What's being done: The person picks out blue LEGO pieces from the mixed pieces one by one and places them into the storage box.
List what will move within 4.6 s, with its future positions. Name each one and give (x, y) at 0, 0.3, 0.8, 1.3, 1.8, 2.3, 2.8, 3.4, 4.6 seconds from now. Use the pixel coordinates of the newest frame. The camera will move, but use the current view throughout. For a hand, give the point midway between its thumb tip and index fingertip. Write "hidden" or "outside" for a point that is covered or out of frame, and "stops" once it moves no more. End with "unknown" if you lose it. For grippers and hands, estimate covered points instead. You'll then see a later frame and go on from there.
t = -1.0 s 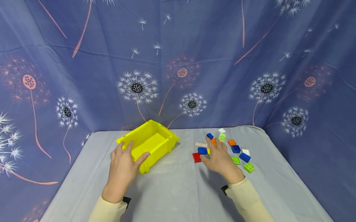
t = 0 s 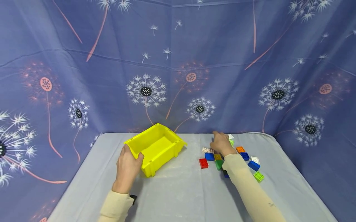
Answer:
small blue LEGO brick: hidden hidden hidden (212, 140) (207, 133) (198, 126) (183, 127) (167, 130) (155, 138)
right hand: (216, 139) (217, 141) (216, 145) (215, 142) (209, 134) (198, 127) (182, 128) (167, 131) (156, 140)

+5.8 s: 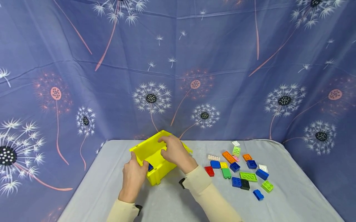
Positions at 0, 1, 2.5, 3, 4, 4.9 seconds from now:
right hand: (163, 147) (185, 143) (214, 160) (216, 165) stops

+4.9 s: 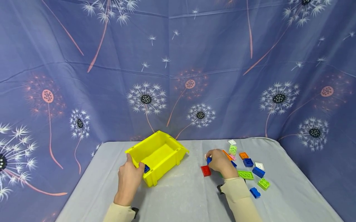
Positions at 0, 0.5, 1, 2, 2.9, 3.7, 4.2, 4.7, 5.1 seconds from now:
blue square LEGO brick: (209, 160) (209, 158) (210, 154) (209, 150) (200, 146) (183, 140) (172, 142) (163, 145) (159, 147)
right hand: (212, 163) (212, 161) (212, 156) (210, 152) (200, 146) (183, 140) (171, 142) (163, 146) (159, 148)

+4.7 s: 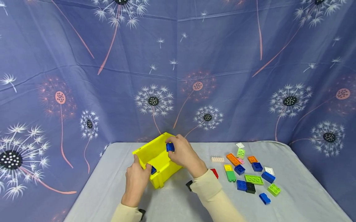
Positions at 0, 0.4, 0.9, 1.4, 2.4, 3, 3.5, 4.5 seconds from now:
blue square LEGO brick: (170, 147) (166, 149) (163, 151) (159, 154) hidden (169, 159) stops
right hand: (170, 148) (166, 150) (163, 153) (161, 155) (163, 154) (174, 148) (192, 146) (257, 146)

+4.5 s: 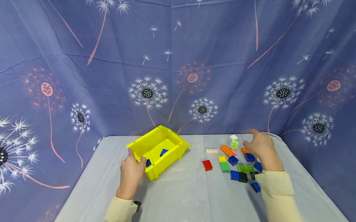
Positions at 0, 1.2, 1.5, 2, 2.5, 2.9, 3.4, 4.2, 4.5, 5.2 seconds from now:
dark blue square LEGO brick: (249, 157) (249, 157) (249, 157) (248, 155) (247, 155) (249, 152) (248, 146) (238, 142) (230, 142) (212, 135)
right hand: (251, 138) (254, 152) (253, 155) (252, 158) (251, 159) (252, 156) (249, 150) (238, 144) (230, 143) (212, 137)

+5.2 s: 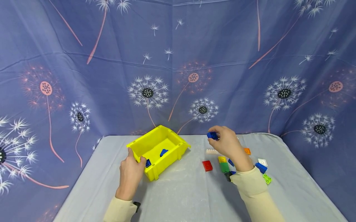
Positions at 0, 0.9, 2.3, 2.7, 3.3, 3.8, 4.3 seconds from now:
dark blue square LEGO brick: (212, 136) (181, 130) (151, 144) (152, 149) (153, 155) (155, 160) hidden
right hand: (212, 137) (181, 131) (157, 150) (158, 152) (158, 155) (157, 156) (156, 153)

